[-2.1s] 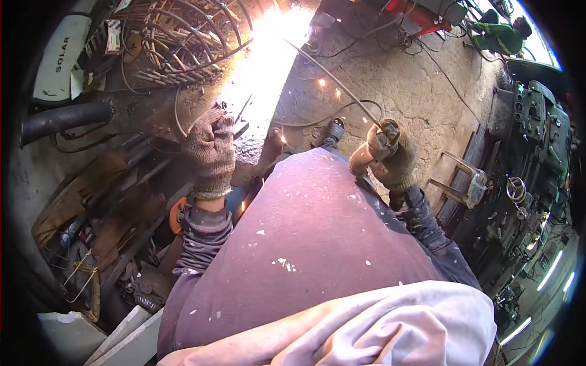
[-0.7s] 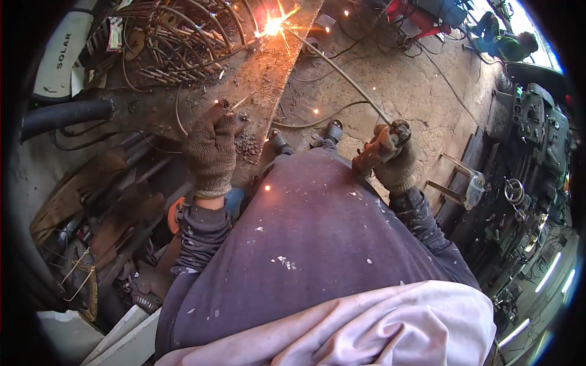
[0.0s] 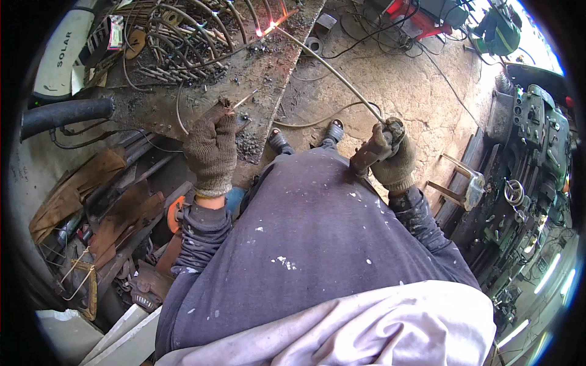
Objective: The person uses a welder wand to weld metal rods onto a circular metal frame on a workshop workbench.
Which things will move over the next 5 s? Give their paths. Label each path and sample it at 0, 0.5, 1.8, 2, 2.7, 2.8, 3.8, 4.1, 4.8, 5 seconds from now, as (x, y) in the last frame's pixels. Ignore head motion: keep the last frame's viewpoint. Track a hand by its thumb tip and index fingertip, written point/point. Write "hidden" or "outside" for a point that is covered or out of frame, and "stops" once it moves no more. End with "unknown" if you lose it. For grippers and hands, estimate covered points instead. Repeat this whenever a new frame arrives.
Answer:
welding electrode holder with rod: (383, 141) (395, 145) (393, 143) (388, 141) (381, 139) (381, 138) (382, 140) (382, 138) (411, 135) (411, 122)
right hand: (376, 140)/(376, 129) (370, 146)/(380, 130) (367, 147)/(379, 132) (374, 140)/(376, 130) (367, 140)/(375, 127) (366, 148)/(375, 124) (379, 135)/(377, 125) (366, 144)/(375, 123) (378, 141)/(389, 122) (385, 135)/(393, 115)

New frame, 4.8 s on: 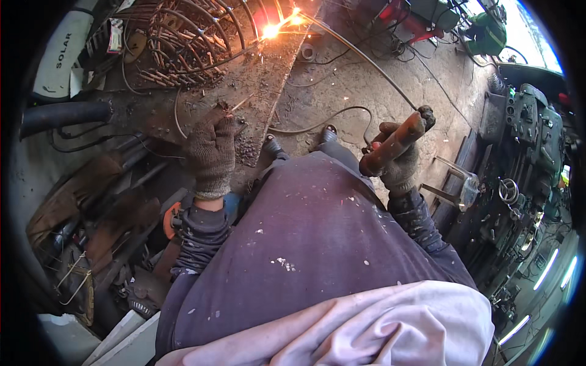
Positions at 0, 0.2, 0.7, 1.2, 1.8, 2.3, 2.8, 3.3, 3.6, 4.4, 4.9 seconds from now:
welding electrode holder with rod: (403, 137) (404, 125) (396, 88) (387, 82) (387, 81) (386, 82) (401, 81) (389, 82) (387, 83) (387, 78) (394, 68)
left hand: (228, 117)/(222, 110) (228, 118)/(220, 112) (216, 121)/(204, 121) (216, 121)/(206, 119) (216, 122)/(206, 119) (215, 123)/(205, 119) (217, 119)/(206, 117) (215, 122)/(206, 120) (216, 120)/(207, 117) stops
right hand: (371, 144)/(381, 126) (378, 138)/(386, 118) (386, 112)/(383, 87) (382, 108)/(377, 83) (381, 108)/(375, 82) (380, 108)/(375, 87) (385, 103)/(381, 85) (381, 107)/(376, 86) (379, 108)/(374, 86) (379, 102)/(375, 85) (382, 102)/(374, 84)

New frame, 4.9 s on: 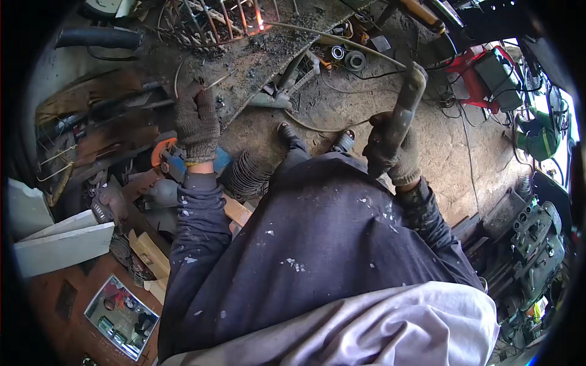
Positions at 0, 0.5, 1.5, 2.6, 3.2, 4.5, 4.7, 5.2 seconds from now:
welding electrode holder with rod: (403, 112) (385, 133) (376, 130) (380, 127) (377, 126) (378, 122) (377, 121) (391, 132)
right hand: (369, 140)/(374, 119) (365, 146)/(380, 123) (362, 146)/(368, 117) (360, 146)/(376, 126) (359, 145)/(372, 120) (359, 144)/(374, 123) (359, 146)/(372, 122) (364, 145)/(376, 121)

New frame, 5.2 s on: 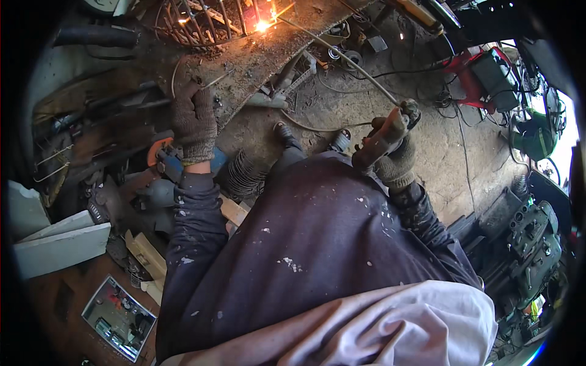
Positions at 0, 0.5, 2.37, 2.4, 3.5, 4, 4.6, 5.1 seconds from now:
welding electrode holder with rod: (391, 132) (375, 152) (325, 185) (324, 186) (318, 175) (327, 173) (339, 173) (326, 176)
left hand: (204, 90)/(197, 83) (211, 87)/(208, 80) (214, 91)/(211, 80) (215, 91)/(212, 80) stops
right hand: (363, 145)/(376, 121) (355, 154)/(369, 140) (302, 172)/(327, 163) (302, 172)/(327, 163) (308, 170)/(325, 163) (315, 173)/(329, 165) (316, 170)/(336, 161) (302, 172)/(323, 161)

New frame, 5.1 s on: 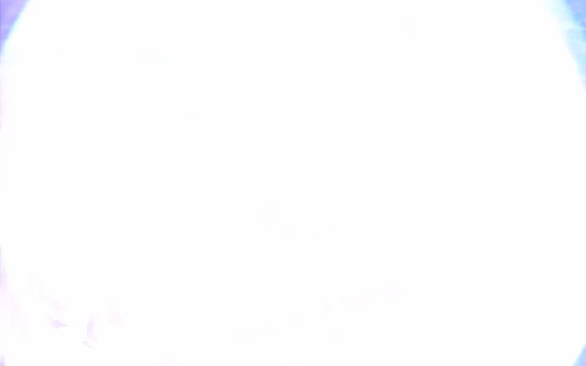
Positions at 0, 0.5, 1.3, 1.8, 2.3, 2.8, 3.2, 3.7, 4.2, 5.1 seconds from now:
welding electrode holder with rod: (366, 144) (357, 152) (350, 144) (360, 145) (369, 147) (358, 144) (356, 143) (362, 141) (365, 141) (355, 136)

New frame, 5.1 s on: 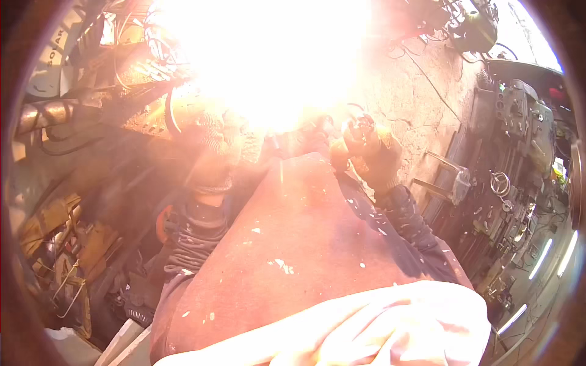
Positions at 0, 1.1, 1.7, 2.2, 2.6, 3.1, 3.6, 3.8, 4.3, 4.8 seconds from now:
welding electrode holder with rod: (357, 135) (377, 131) (389, 110) (385, 104) (377, 115) (368, 130) (366, 123) (363, 122) (355, 125) (352, 122)
left hand: (231, 107)/(229, 99) (225, 107)/(222, 99) (211, 119)/(205, 114) (209, 116)/(201, 109) (208, 108)/(201, 101) stops
right hand: (350, 144)/(357, 129) (357, 141)/(373, 125) (375, 123)/(387, 106) (379, 118)/(386, 99) (367, 123)/(378, 108) (358, 136)/(368, 122) (357, 131)/(367, 116) (359, 131)/(370, 115) (354, 129)/(366, 112) (350, 129)/(363, 111)

